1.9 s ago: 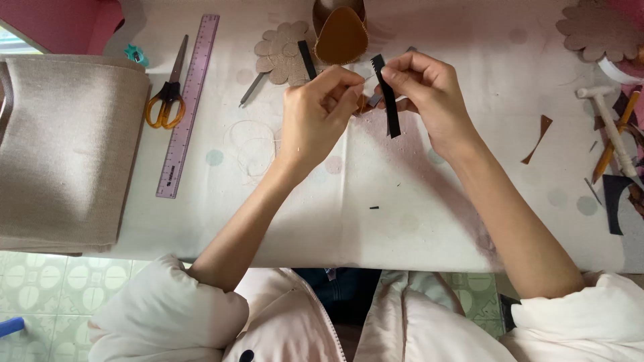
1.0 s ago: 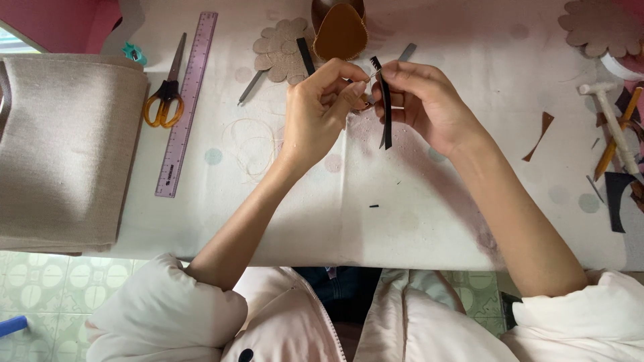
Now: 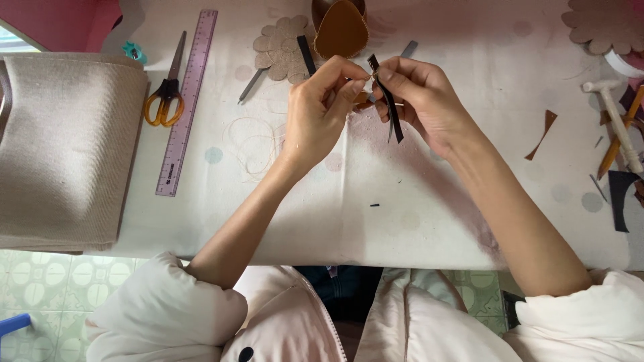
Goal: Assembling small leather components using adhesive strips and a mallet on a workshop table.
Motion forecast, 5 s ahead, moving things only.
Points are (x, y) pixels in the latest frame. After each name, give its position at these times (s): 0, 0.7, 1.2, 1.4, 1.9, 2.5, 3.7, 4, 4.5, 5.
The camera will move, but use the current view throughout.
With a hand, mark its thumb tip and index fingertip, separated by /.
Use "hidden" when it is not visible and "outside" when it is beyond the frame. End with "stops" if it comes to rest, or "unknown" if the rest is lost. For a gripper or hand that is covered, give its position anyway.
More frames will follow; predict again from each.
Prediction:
needle with tan thread: (369, 79) (375, 78) (394, 93) (392, 94) (385, 92) (373, 82) (365, 79) (367, 79) stops
left hand: (360, 79)/(362, 89) (363, 81)/(370, 84) (376, 102)/(383, 100) (379, 103)/(384, 101) (377, 101)/(376, 104) (366, 91)/(367, 98) (358, 82)/(362, 88) (357, 80)/(363, 89) (353, 89)/(363, 92) (367, 87)/(366, 94)
right hand: (378, 70)/(377, 82) (381, 69)/(378, 76) (400, 95)/(394, 87) (398, 94)/(393, 88) (387, 85)/(384, 90) (376, 69)/(370, 82) (377, 69)/(377, 72) (378, 71)/(375, 76) (375, 69)/(377, 78) (377, 73)/(381, 81)

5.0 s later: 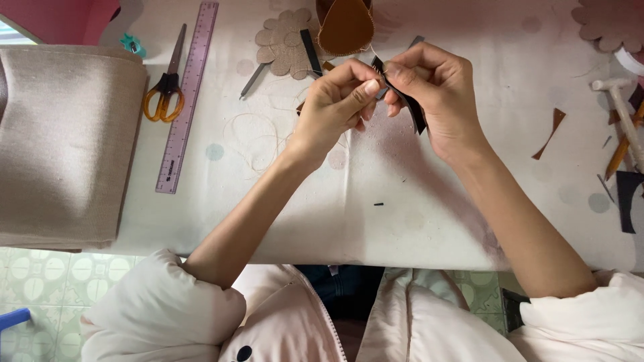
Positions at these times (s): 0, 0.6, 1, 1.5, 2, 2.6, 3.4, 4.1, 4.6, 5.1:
black stitched leather strip: (404, 96) (374, 97) (378, 102) (367, 103) (373, 101) (377, 99) (380, 113) (500, 33) (605, 14) (408, 62)
needle with tan thread: (380, 77) (369, 65) (367, 70) (365, 70) (374, 75) (378, 69) (375, 80) (332, 58) (260, 24) (381, 70)
left hand: (377, 83)/(375, 90) (365, 73)/(372, 80) (368, 75)/(369, 86) (372, 80)/(376, 90) (367, 77)/(367, 87) (365, 77)/(373, 77) (355, 76)/(372, 84) (313, 44)/(324, 50) (237, 30)/(247, 32) (390, 73)/(395, 70)
right hand: (386, 68)/(390, 77) (383, 68)/(386, 77) (380, 73)/(386, 80) (376, 77)/(378, 79) (384, 71)/(391, 82) (389, 68)/(392, 79) (371, 85)/(367, 89) (510, 4)/outside outside (414, 42)/(419, 48)

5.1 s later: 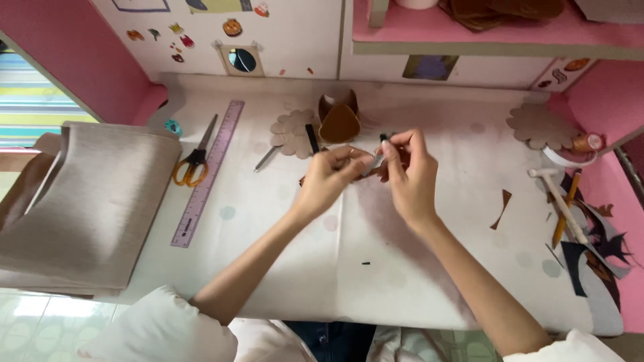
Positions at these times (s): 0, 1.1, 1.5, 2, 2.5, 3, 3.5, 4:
black stitched leather strip: (384, 153) (444, 141) (452, 139) (461, 138) (468, 137) (468, 136) (470, 137) (474, 137)
needle with tan thread: (365, 157) (271, 129) (243, 125) (218, 129) (216, 131) (216, 131) (214, 132) (213, 135)
left hand: (372, 159)/(376, 158) (263, 129)/(263, 136) (232, 124)/(233, 130) (202, 128)/(201, 134) (201, 130)/(200, 136) (198, 129)/(199, 135) (194, 132)/(198, 136) (194, 136)/(196, 141)
right hand: (388, 140)/(392, 144) (446, 116)/(448, 116) (457, 113)/(459, 113) (464, 113)/(468, 112) (470, 112)/(476, 112) (474, 109)/(477, 109) stops

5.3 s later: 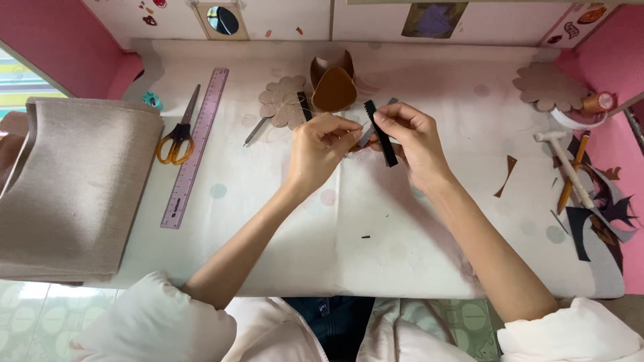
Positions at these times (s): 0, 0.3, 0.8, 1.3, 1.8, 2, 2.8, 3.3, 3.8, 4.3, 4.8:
black stitched leather strip: (381, 134) (379, 136) (379, 138) (381, 141) (379, 143) (380, 142) (380, 142) (380, 140) (381, 128) (371, 141) (365, 141)
right hand: (375, 115)/(374, 118) (372, 117)/(371, 119) (372, 118)/(370, 123) (373, 123)/(367, 126) (376, 122)/(369, 125) (376, 123)/(369, 124) (374, 123)/(369, 124) (373, 123)/(372, 123) (378, 113)/(376, 113) (368, 122)/(368, 118) (366, 125)/(369, 120)

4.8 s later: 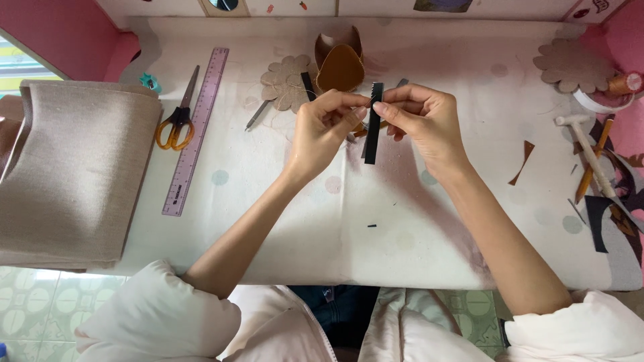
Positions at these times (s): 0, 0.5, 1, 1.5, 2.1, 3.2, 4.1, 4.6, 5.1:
black stitched leather strip: (373, 124) (401, 130) (401, 129) (395, 125) (386, 124) (385, 129) (390, 122) (392, 124) (383, 132)
needle with tan thread: (369, 104) (383, 110) (381, 109) (376, 111) (369, 111) stops
left hand: (372, 112)/(376, 101) (374, 116)/(378, 107) (372, 120)/(377, 112) (370, 118)/(374, 111) (363, 115)/(367, 112) (363, 121)/(359, 119) (364, 124)/(360, 121) (365, 117)/(356, 125) (373, 118)/(368, 107)
right hand: (376, 105)/(379, 100) (385, 101)/(374, 106) (387, 101)/(377, 106) (383, 100)/(376, 105) (379, 100)/(379, 104) (381, 99)/(381, 105) (389, 92)/(392, 101) (390, 93)/(393, 106) (377, 101)/(379, 108)

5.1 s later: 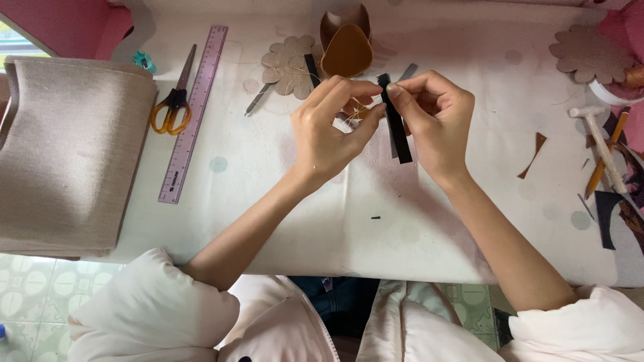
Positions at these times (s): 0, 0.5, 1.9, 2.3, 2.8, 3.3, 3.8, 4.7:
black stitched leather strip: (394, 119) (395, 123) (500, 44) (379, 102) (422, 76) (478, 67) (490, 74) (398, 100)
needle with tan thread: (380, 98) (381, 99) (213, 31) (374, 103) (347, 83) (263, 47) (199, 46) (388, 97)
left hand: (385, 104)/(382, 91) (377, 95)/(381, 98) (240, 28)/(240, 42) (377, 102)/(375, 99) (344, 84)/(344, 90) (257, 52)/(255, 58) (188, 53)/(189, 66) (387, 102)/(385, 103)
right hand: (389, 85)/(391, 92) (382, 90)/(383, 96) (515, 33)/(508, 35) (387, 98)/(390, 101) (423, 68)/(425, 75) (499, 37)/(500, 42) (502, 43)/(505, 43) (400, 81)/(405, 91)

